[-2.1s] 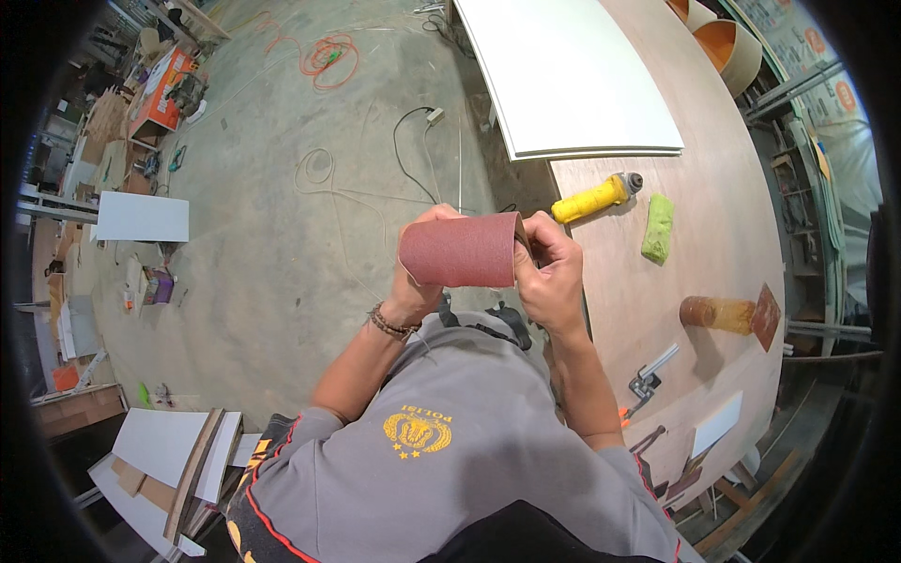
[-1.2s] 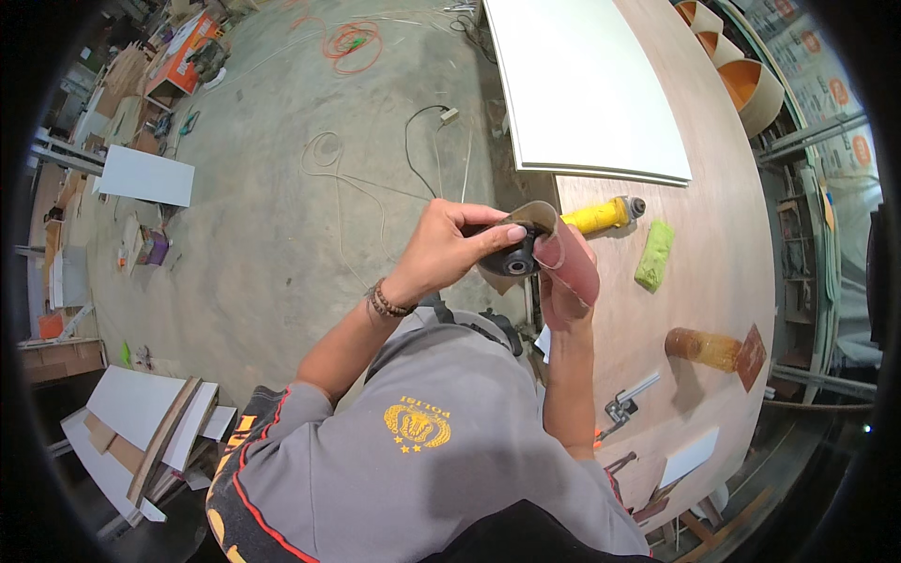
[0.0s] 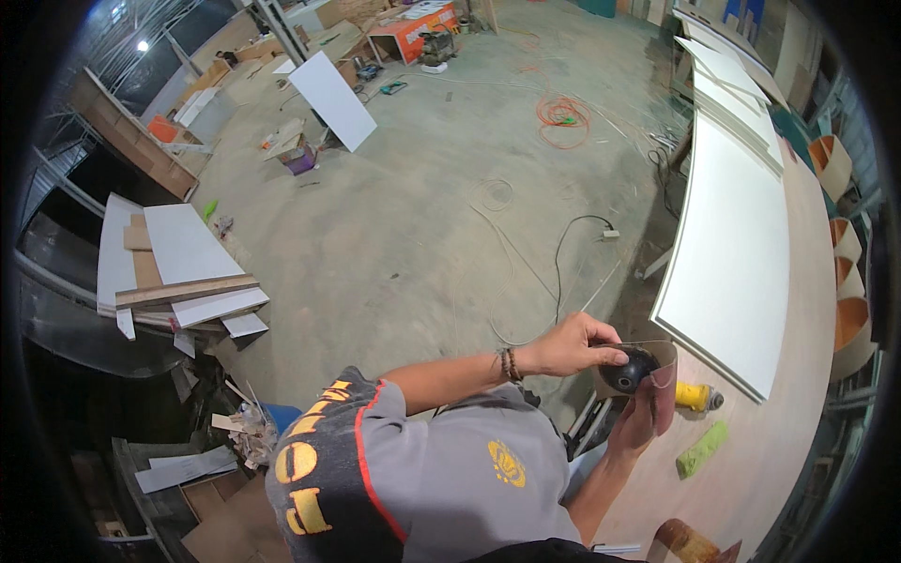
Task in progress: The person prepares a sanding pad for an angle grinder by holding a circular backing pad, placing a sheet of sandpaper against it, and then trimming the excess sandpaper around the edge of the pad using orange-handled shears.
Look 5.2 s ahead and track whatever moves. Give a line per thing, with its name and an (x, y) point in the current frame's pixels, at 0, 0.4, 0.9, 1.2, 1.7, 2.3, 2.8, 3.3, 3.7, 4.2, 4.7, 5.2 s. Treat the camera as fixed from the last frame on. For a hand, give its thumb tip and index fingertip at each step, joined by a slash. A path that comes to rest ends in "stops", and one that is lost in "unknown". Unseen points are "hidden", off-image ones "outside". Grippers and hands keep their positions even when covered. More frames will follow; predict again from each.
black round backing pad with sandpaper sheet: (629, 370) (649, 354) (656, 356) (635, 346) (621, 366) (608, 432) (626, 511) (642, 532) (659, 537) (654, 543) (649, 548) (648, 549)
left hand: (623, 361)/(620, 356) (635, 356)/(640, 340) (629, 367)/(632, 356) (616, 370)/(621, 354) (609, 357)/(616, 343) (618, 426)/(626, 409) (629, 516)/(658, 496) (638, 542)/(677, 513) (652, 547)/(696, 511) (650, 555)/(690, 515) (638, 559)/(689, 523) (633, 561)/(688, 528)
right hand: (649, 373)/(655, 351) (657, 373)/(664, 356) (656, 379)/(667, 366) (634, 371)/(645, 362) (622, 392)/(635, 388) (605, 482)/(605, 485) (541, 556)/outside outside/(580, 561) (613, 559)/(612, 548) outside/(610, 554) outside/(607, 554) outside/(606, 555)

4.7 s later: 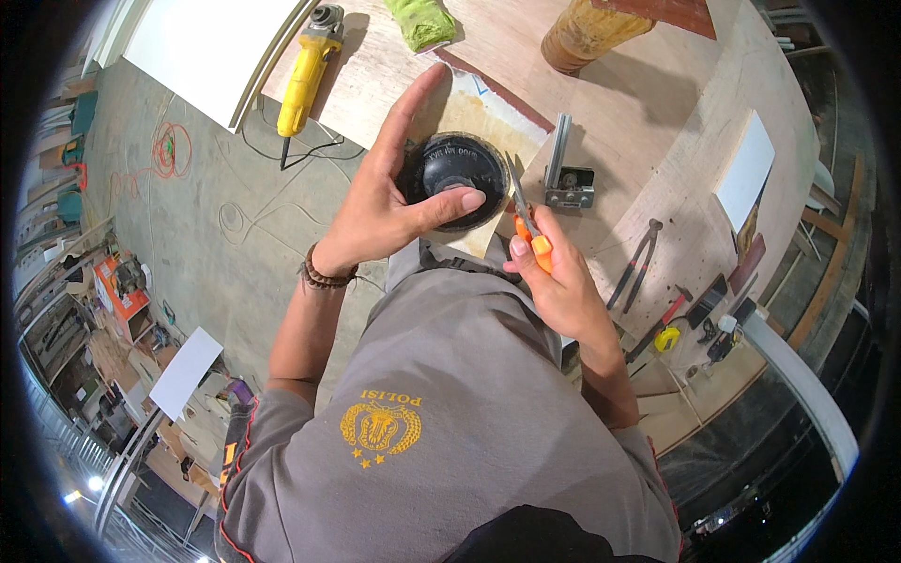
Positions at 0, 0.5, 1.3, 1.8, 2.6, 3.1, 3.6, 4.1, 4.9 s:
black round backing pad with sandpaper sheet: (458, 179) (457, 184) (456, 189) (456, 189) (454, 190) (455, 193) (456, 197) (457, 197) (461, 212)
left hand: (481, 204)/(434, 74) (480, 218)/(442, 78) (477, 222)/(445, 85) (480, 219)/(446, 80) (480, 218)/(458, 79) (480, 219)/(453, 83) (476, 226)/(468, 94) (481, 211)/(472, 95) (488, 232)/(499, 112)
right hand: (511, 237)/(514, 212) (510, 240)/(514, 217) (509, 235)/(507, 215) (513, 230)/(512, 215) (509, 230)/(503, 221) (508, 226)/(505, 219) (510, 232)/(505, 228) (511, 233)/(505, 229) (513, 238)/(514, 236)

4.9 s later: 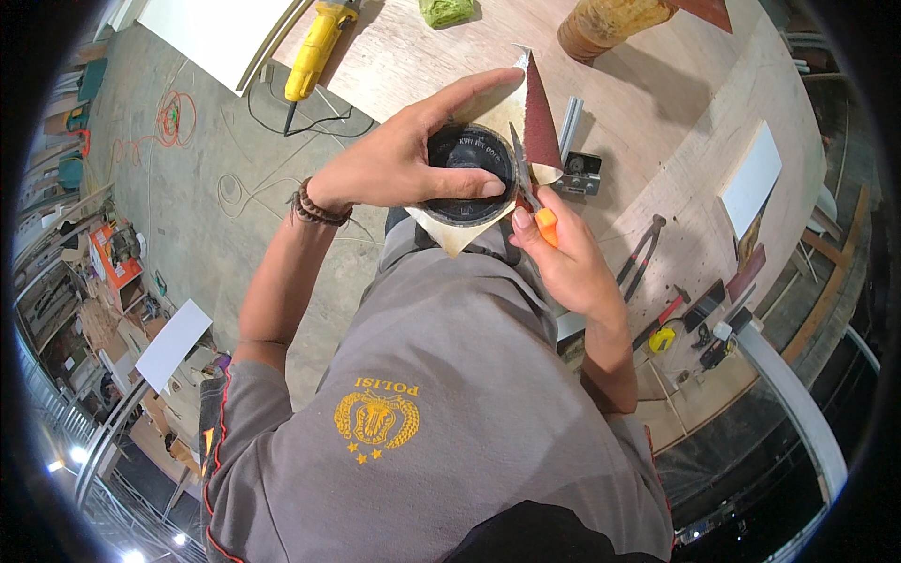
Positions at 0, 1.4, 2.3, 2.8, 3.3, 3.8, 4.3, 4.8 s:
black round backing pad with sandpaper sheet: (467, 172) (491, 145) (500, 176) (504, 172) (505, 174) (504, 173) (493, 161) (500, 171)
orange-handled shears: (531, 198) (555, 195) (576, 212) (582, 204) (584, 215) (585, 213) (578, 212) (575, 211)
left hand: (494, 195)/(514, 77) (510, 163)/(479, 122) (516, 223)/(483, 144) (526, 222)/(489, 140) (525, 231)/(494, 139) (525, 224)/(499, 139) (515, 196)/(485, 122) (518, 225)/(500, 129)
right hand: (518, 208)/(518, 210) (529, 203)/(527, 188) (531, 222)/(547, 182) (546, 220)/(548, 188) (551, 222)/(547, 202) (552, 214)/(554, 184) (535, 251)/(541, 203) (532, 251)/(547, 197)

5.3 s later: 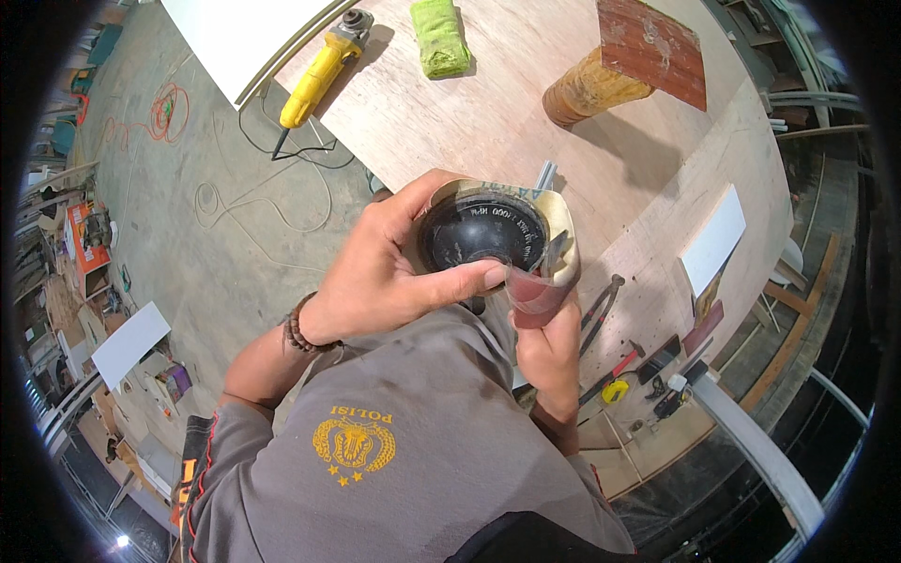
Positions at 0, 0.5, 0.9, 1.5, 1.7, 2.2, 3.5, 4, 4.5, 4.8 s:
black round backing pad with sandpaper sheet: (483, 235) (487, 235) (488, 241) (479, 245) (478, 246) (475, 260) (468, 274) (409, 205) (421, 206) (419, 209)
orange-handled shears: (555, 253) hidden hidden hidden hidden hidden (532, 292) (516, 266) (505, 237) (488, 257)
curled sandpaper offcut: hidden hidden hidden hidden hidden hidden (568, 289) (595, 259) (621, 229) (621, 229)
left hand: (497, 286)/(485, 199) (495, 283)/(493, 201) (492, 283)/(494, 204) (484, 298)/(487, 213) (484, 301)/(490, 220) (475, 317)/(487, 230) (464, 322)/(478, 254) (395, 218)/(405, 161) (415, 207)/(396, 141) (422, 221)/(384, 144)
right hand: (508, 299)/(520, 258) (520, 306)/(525, 265) (521, 303)/(520, 268) (499, 315)/(493, 289) (498, 315)/(495, 283) (506, 314)/(503, 287) (500, 309)/(508, 254) (512, 304)/(504, 228) (482, 249)/(478, 219) (467, 271)/(465, 239)

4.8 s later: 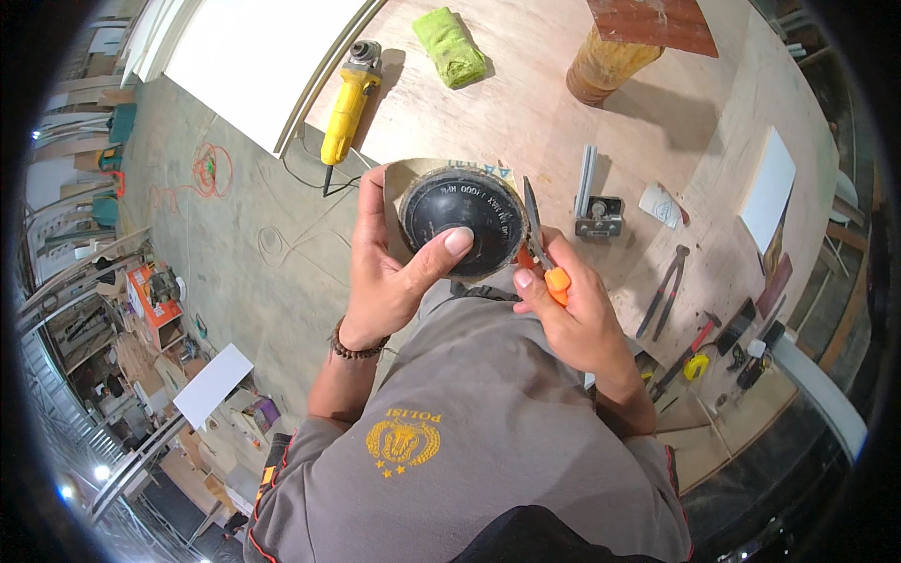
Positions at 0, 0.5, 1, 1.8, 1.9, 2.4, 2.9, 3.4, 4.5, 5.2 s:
black round backing pad with sandpaper sheet: (462, 221) (463, 223) (466, 233) (474, 243) (475, 244) (479, 248) (481, 253) (479, 257) (479, 260) (486, 222)
orange-handled shears: (541, 253) (545, 258) (544, 262) (549, 267) (551, 267) (554, 269) (554, 272) (550, 277) (548, 278) (554, 249)
left hand: (465, 233)/(416, 168) (475, 235)/(420, 168) (481, 250)/(426, 175) (494, 269)/(443, 181) (495, 270)/(445, 181) (498, 276)/(453, 186) (500, 284)/(460, 192) (493, 289)/(466, 197) (490, 291)/(474, 204) (495, 241)/(495, 215)
right hand: (522, 270)/(516, 240) (532, 293)/(521, 244) (535, 302)/(520, 247) (543, 305)/(524, 243) (541, 308)/(521, 245) (545, 309)/(525, 245) (547, 309)/(529, 247) (543, 309)/(535, 274) (545, 310)/(531, 272) (538, 279)/(533, 240)

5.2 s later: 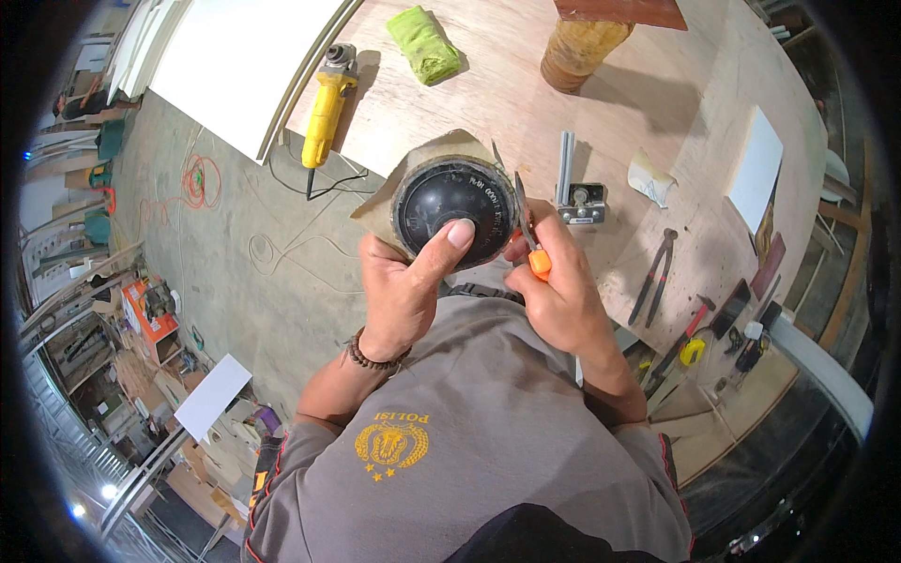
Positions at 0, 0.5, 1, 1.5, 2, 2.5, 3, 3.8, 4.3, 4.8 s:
black round backing pad with sandpaper sheet: (453, 210) (457, 219) (459, 227) (464, 229) (471, 230) (474, 234) (469, 236) (468, 245) stops
orange-handled shears: (529, 235) (531, 243) (535, 250) (539, 248) (543, 248) (547, 251) stops
left hand: (464, 228)/(464, 203) (465, 238)/(463, 211) (472, 247)/(469, 214) (481, 254)/(478, 217) (486, 259)/(483, 223) (487, 260)/(487, 216) (482, 262)/(480, 210) (480, 271)/(479, 224) stops
right hand: (516, 267)/(507, 227) (517, 276)/(508, 231) (522, 279)/(511, 237) (529, 281)/(514, 235) (530, 283)/(517, 235) (538, 284)/(528, 241) (537, 285)/(529, 248) (537, 282)/(534, 252) (538, 286)/(529, 243) (541, 289)/(535, 258)

